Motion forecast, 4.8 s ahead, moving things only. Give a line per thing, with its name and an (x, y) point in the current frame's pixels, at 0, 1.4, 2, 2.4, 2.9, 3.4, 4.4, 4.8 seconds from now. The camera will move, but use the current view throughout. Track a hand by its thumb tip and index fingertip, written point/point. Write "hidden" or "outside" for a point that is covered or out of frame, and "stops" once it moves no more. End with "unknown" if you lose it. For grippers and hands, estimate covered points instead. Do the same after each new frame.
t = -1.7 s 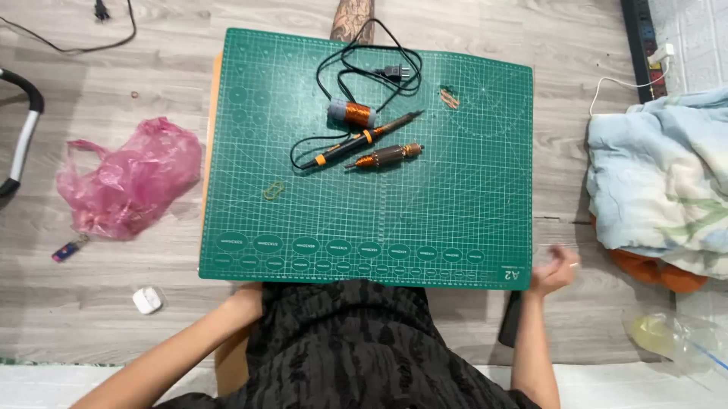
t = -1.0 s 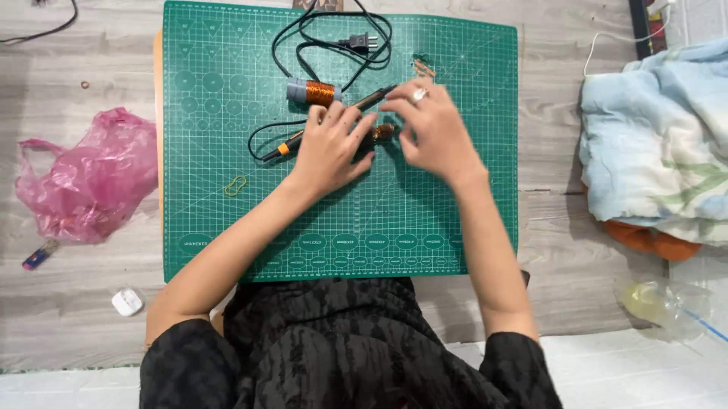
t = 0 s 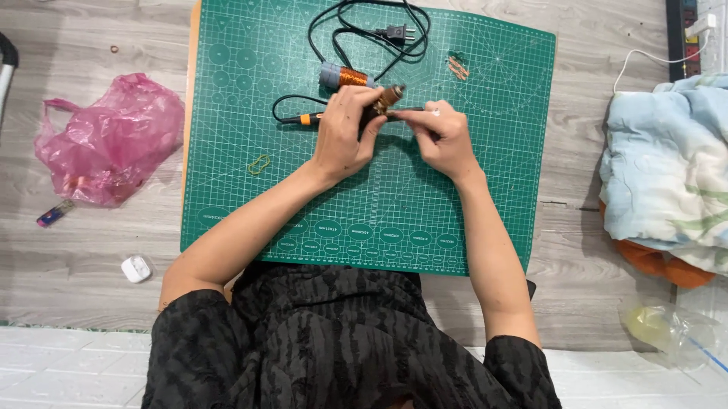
copper-wound motor armature: (374, 108) (396, 145) (395, 147) (392, 146) (383, 120) (397, 147) (397, 138) (396, 133)
left hand: (388, 115)/(386, 89) (405, 153)/(412, 136) (404, 156)/(415, 109) (403, 155)/(408, 137) (395, 125)/(402, 128) (410, 152)/(419, 146) (408, 143)/(412, 123) (405, 136)/(417, 124)
right hand: (412, 114)/(397, 117) (410, 112)/(410, 112) (415, 113)/(430, 116) (414, 119)/(427, 120) (417, 126)/(419, 133) (422, 116)/(423, 119) (417, 122)/(424, 125) (413, 126)/(424, 130)

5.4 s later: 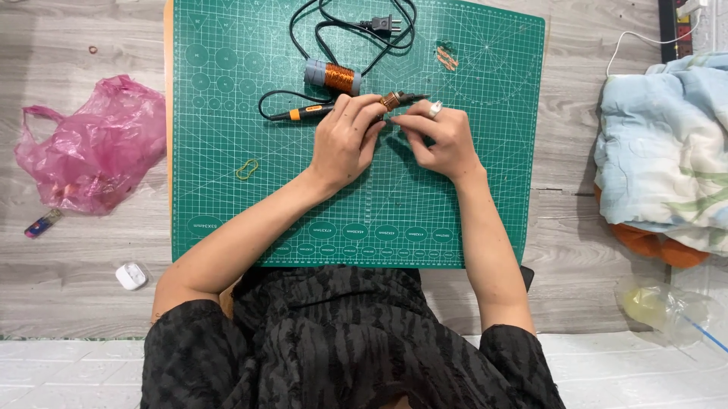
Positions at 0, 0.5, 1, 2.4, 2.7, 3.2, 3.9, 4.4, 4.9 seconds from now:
copper-wound motor armature: (373, 115) (386, 140) (387, 141) (383, 146) (383, 142) (384, 138) (376, 135) (372, 133) (360, 125)
black and orange soldering iron with cord: (347, 106) (350, 107) (353, 107) (358, 107) (358, 107) (357, 107) (358, 110) stops
left hand: (384, 118)/(389, 105) (401, 144)/(409, 135) (399, 151)/(407, 136) (397, 154)/(400, 134) (394, 151)/(397, 126) (397, 147)/(398, 120) (391, 135)/(395, 123) (375, 122)/(385, 120) (374, 117)/(387, 114)
right hand: (406, 119)/(397, 125) (411, 114)/(402, 116) (405, 112)/(407, 116) (401, 119)/(409, 117) (404, 112)/(403, 117) (405, 112)/(405, 120) (403, 117)/(402, 121) (394, 128)/(390, 118) (393, 126)/(389, 125)

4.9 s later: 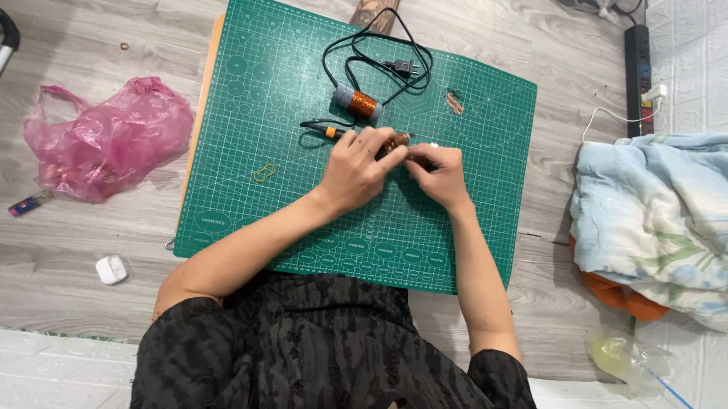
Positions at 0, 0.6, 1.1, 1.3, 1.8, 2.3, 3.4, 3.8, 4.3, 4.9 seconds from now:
copper-wound motor armature: (381, 151) hidden hidden hidden hidden hidden hidden hidden (392, 188) (386, 165)
black and orange soldering iron with cord: (377, 144) (379, 155) (378, 154) (378, 154) (377, 151) (373, 144) (375, 142) (374, 147) (374, 147) (365, 156)
left hand: (395, 146)/(405, 145) (400, 195)/(427, 182) (403, 195)/(420, 181) (401, 192)/(419, 183) (403, 193)/(418, 185) (403, 193)/(414, 190) (404, 197)/(415, 195) (405, 196)/(418, 193) (408, 190)/(427, 188) (401, 167)/(421, 154)

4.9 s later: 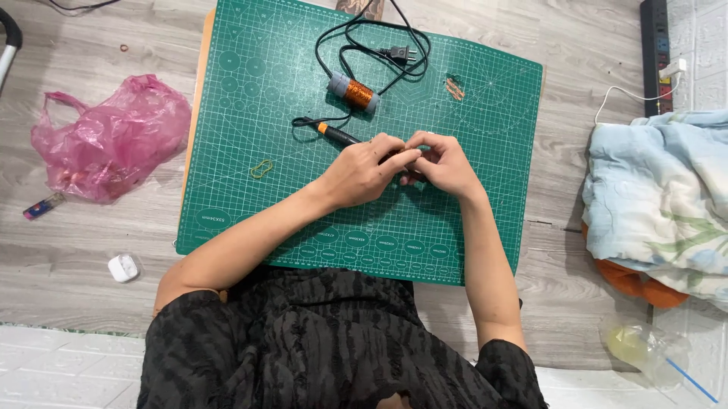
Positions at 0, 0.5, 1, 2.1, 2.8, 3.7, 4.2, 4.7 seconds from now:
copper-wound motor armature: (387, 160) (383, 158) (388, 153) (370, 146) (389, 136) (434, 190) hidden hidden
black and orange soldering iron with cord: (366, 151) (373, 153) (373, 153) (375, 152) (374, 143) (384, 124) (376, 129) (366, 136)
left hand: (402, 162)/(422, 147) (394, 154)/(416, 146) (395, 150)/(407, 133) (391, 137)/(400, 122) (411, 131)/(416, 115) (436, 198)/(434, 194) (421, 171)/(434, 154) (469, 160)/(480, 150)
right hand: (411, 156)/(403, 155) (426, 138)/(425, 155) (408, 144)/(416, 151) (395, 157)/(401, 153) (427, 169)/(417, 122) (414, 147)/(419, 145) (411, 160)/(418, 139) (398, 160)/(411, 130)

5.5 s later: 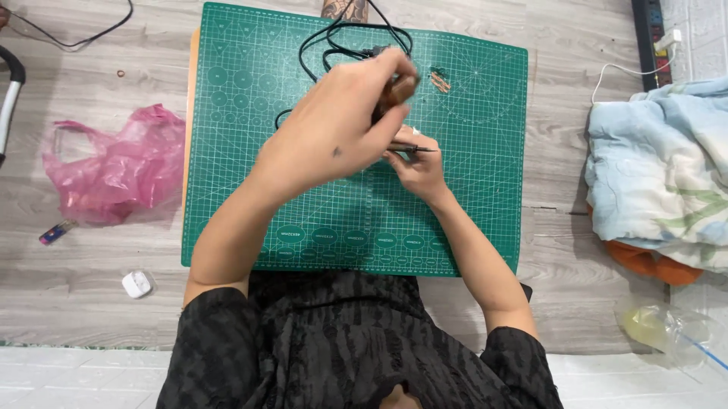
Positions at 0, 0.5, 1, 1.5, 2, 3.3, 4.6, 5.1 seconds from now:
copper-wound motor armature: (383, 102) (347, 50) (467, 110) (440, 148) (413, 186) (361, 150) (359, 157) (363, 156)
black and orange soldering iron with cord: (359, 139) (369, 120) (352, 131) (385, 116) (415, 109) (407, 109) stops
left hand: (400, 111)/(407, 86) (374, 57)/(380, 25) (469, 123)/(485, 102) (463, 224)/(483, 206) (422, 181)/(443, 160) (397, 158)/(399, 139) (387, 149)/(380, 149) (395, 160)/(392, 152)
right hand: (380, 155)/(380, 144) (398, 134)/(400, 125) (381, 159)/(382, 161) (412, 128)/(423, 102) (440, 110)/(510, 98) (421, 113)/(421, 108) (441, 117)/(423, 126) (428, 116)/(429, 108)

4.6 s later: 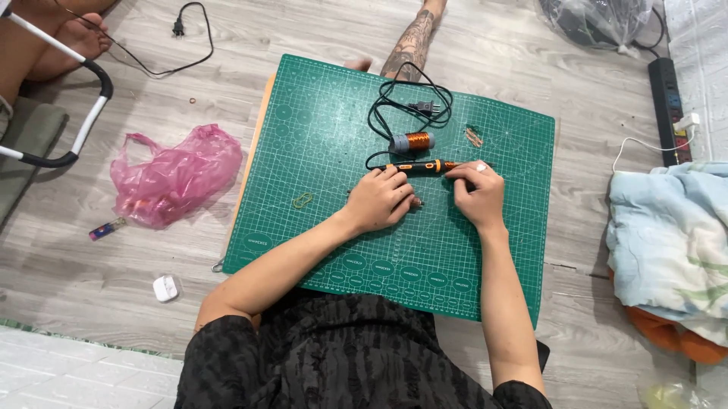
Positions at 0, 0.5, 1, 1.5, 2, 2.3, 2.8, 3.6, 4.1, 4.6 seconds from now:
copper-wound motor armature: (387, 199) (390, 198) (407, 197) stops
black and orange soldering iron with cord: (432, 166) (432, 166) (436, 165) (430, 164) (423, 160) (426, 161) (426, 161) (412, 160) (404, 154) (405, 152)
left hand: (413, 195)/(406, 194) (419, 206)/(417, 199) (436, 174)/(438, 167) (433, 172)/(438, 157) (440, 171)/(448, 149) (441, 166)/(438, 158) (437, 168)/(440, 159) (429, 164)/(431, 156) (421, 157)/(424, 149) (421, 155)/(429, 146)
right hand: (464, 173)/(447, 179) (452, 171)/(454, 164) (453, 177)/(450, 163) (454, 161)/(445, 160) (487, 145)/(475, 146) (483, 152)/(474, 153) (488, 152)/(476, 154) (495, 149)/(486, 146) (458, 154)/(468, 134) (478, 155)/(467, 149)

